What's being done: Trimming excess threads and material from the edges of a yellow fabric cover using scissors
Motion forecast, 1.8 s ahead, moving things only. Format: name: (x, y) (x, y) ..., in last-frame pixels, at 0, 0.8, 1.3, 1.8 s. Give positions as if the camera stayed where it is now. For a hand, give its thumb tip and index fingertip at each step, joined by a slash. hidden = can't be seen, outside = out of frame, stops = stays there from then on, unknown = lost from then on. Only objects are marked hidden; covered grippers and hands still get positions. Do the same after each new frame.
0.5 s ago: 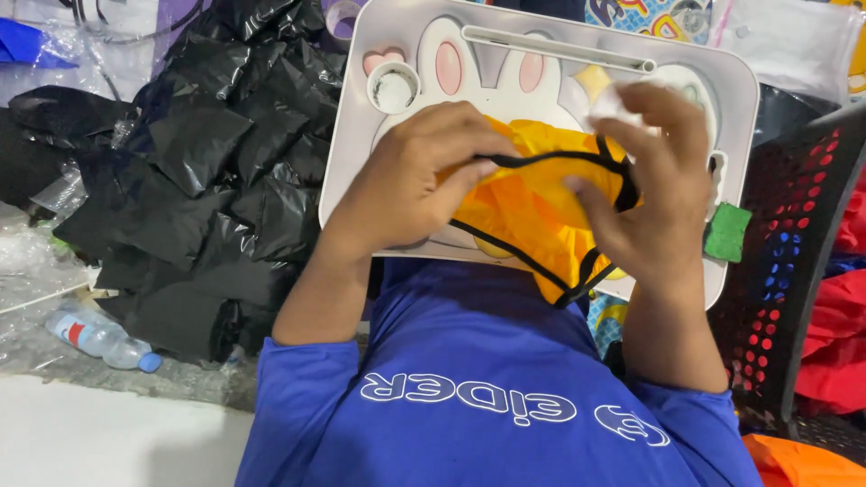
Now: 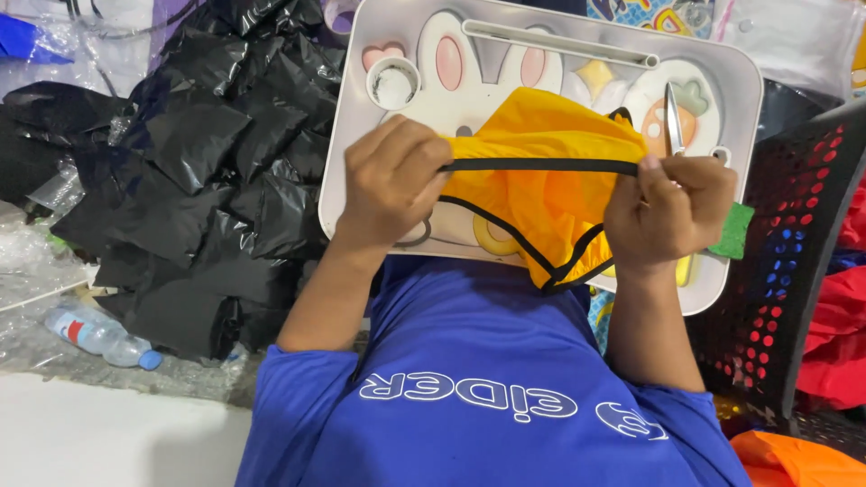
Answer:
left hand: (432, 145)/(440, 162) (398, 91)/(357, 105) (450, 138)/(450, 143) (448, 135)/(458, 140)
right hand: (668, 161)/(648, 166) (723, 171)/(715, 200) (581, 177)/(631, 140) (620, 158)/(627, 170)

